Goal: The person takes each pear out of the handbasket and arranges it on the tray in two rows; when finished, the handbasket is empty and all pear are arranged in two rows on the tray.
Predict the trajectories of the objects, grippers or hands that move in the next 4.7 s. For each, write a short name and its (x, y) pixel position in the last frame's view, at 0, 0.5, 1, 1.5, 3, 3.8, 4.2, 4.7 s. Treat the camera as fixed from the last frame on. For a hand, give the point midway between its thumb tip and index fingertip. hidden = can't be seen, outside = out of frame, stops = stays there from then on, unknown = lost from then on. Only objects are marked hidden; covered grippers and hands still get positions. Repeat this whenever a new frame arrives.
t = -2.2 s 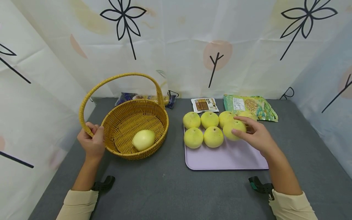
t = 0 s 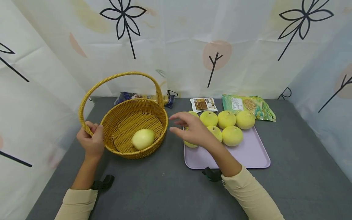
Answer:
yellow-green pear: (143, 139) (141, 140) (140, 133) (138, 134) (141, 133) (159, 128) (172, 125) (202, 123)
right hand: (170, 125) (137, 129) (133, 132) (132, 133) (134, 132) (154, 128) (169, 124) (201, 122)

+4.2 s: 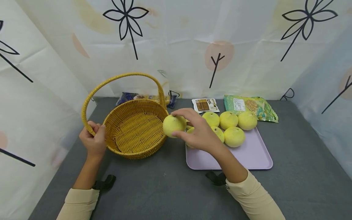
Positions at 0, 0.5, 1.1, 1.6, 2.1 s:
yellow-green pear: (174, 126) (204, 124) (227, 124) (249, 123) hidden
right hand: (171, 125) (203, 122) (227, 122) (252, 122) unknown

